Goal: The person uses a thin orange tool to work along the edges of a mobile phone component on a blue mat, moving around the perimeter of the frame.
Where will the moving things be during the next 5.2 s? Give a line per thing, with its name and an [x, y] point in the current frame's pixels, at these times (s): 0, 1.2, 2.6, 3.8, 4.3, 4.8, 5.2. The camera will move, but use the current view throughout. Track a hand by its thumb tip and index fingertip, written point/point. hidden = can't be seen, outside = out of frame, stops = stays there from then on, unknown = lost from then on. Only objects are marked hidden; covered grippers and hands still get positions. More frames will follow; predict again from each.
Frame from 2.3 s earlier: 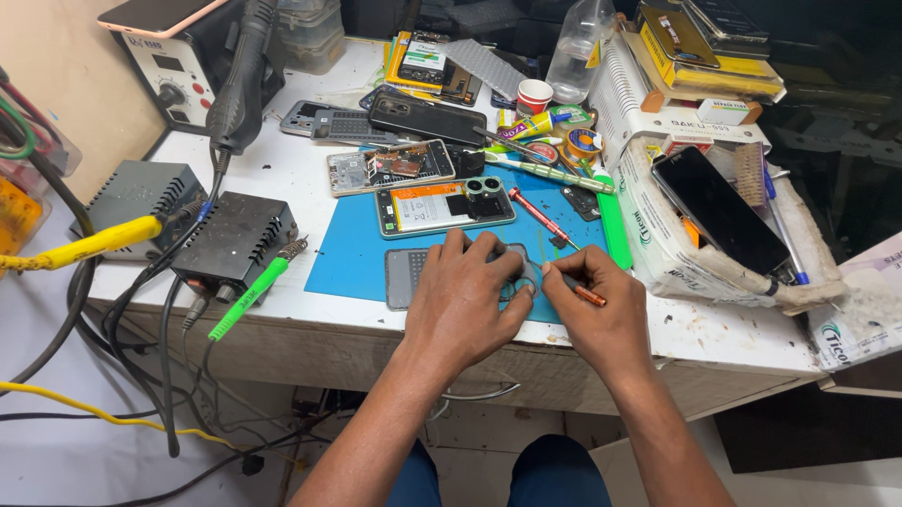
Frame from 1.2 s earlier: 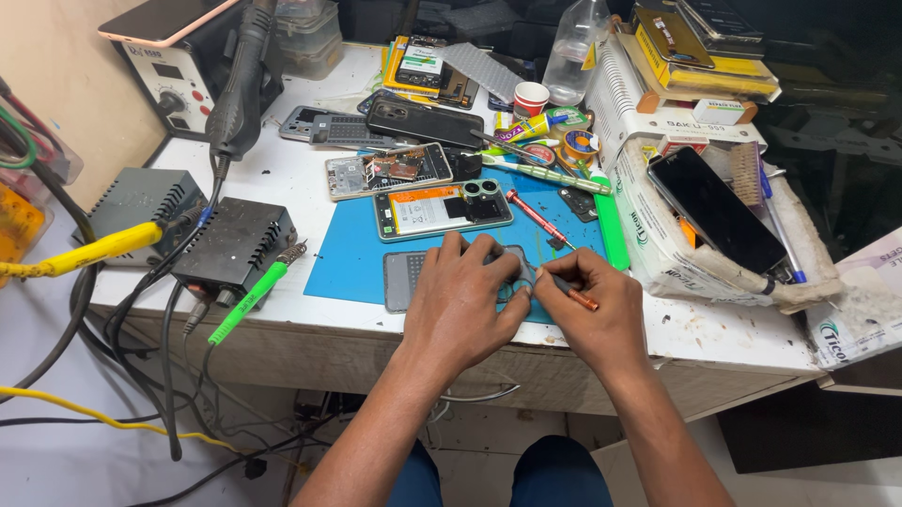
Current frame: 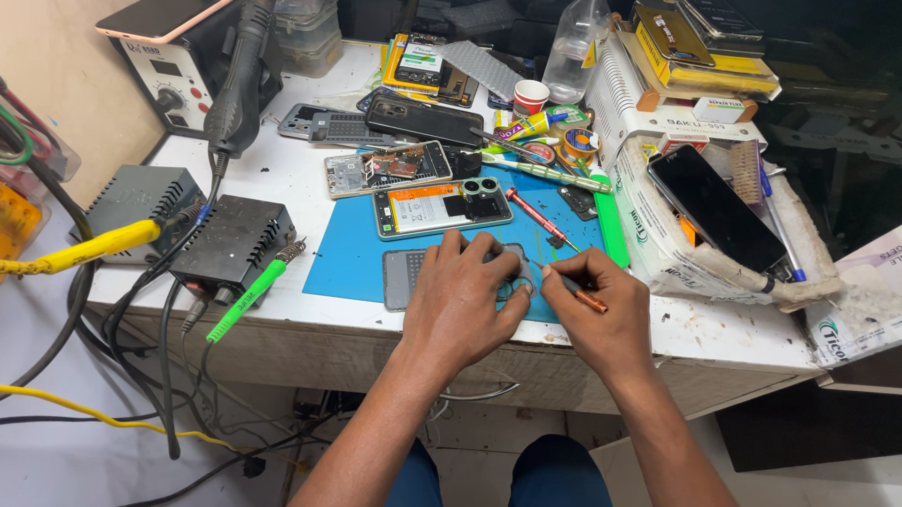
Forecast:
right hand: [547, 272]/[551, 275] [542, 270]/[548, 274] [551, 264]/[557, 272] [551, 259]/[555, 255] [549, 270]/[553, 267] stops

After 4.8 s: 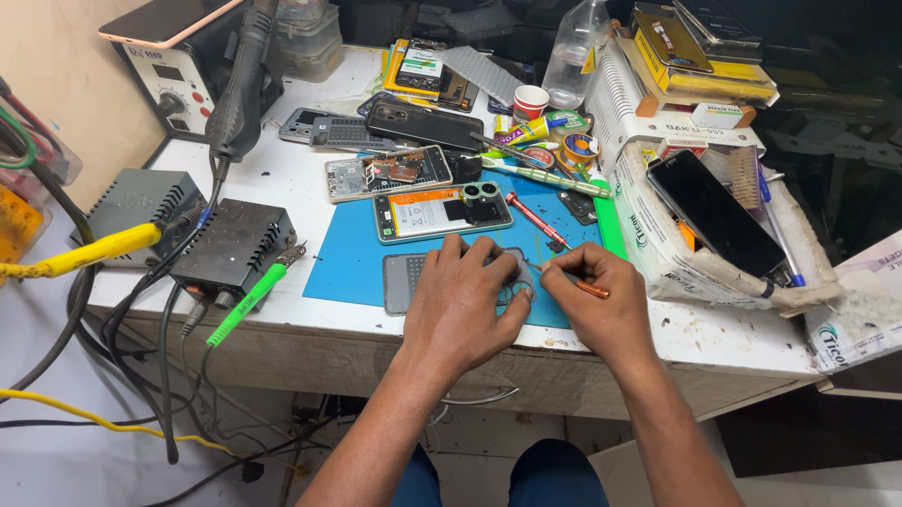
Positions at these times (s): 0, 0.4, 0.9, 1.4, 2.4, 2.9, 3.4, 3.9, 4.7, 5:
right hand: [546, 270]/[550, 272] [548, 265]/[554, 269] [545, 267]/[552, 271] [550, 261]/[555, 267] [550, 262]/[552, 267] [543, 265]/[550, 270] [543, 270]/[549, 274] [566, 249]/[566, 247] [547, 294]/[544, 274] [583, 271]/[597, 258]

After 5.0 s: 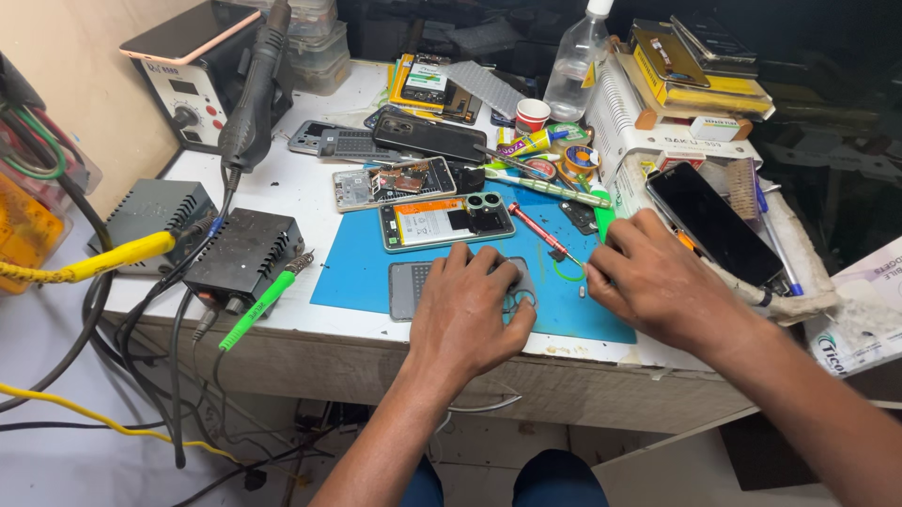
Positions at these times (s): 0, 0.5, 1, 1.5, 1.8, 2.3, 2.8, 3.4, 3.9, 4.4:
thin orange-handled craft knife: hidden [605, 290] [576, 288] [576, 291] [577, 287] [569, 289] [580, 289] [570, 288] [567, 289] [581, 288]
right hand: [584, 279]/[599, 266] [579, 280]/[580, 260] [552, 280]/[553, 282] [552, 278]/[554, 282] [552, 274]/[555, 280] [546, 278]/[551, 281] [554, 272]/[556, 278] [550, 274]/[553, 279] [546, 277]/[553, 283] [560, 268]/[560, 276]

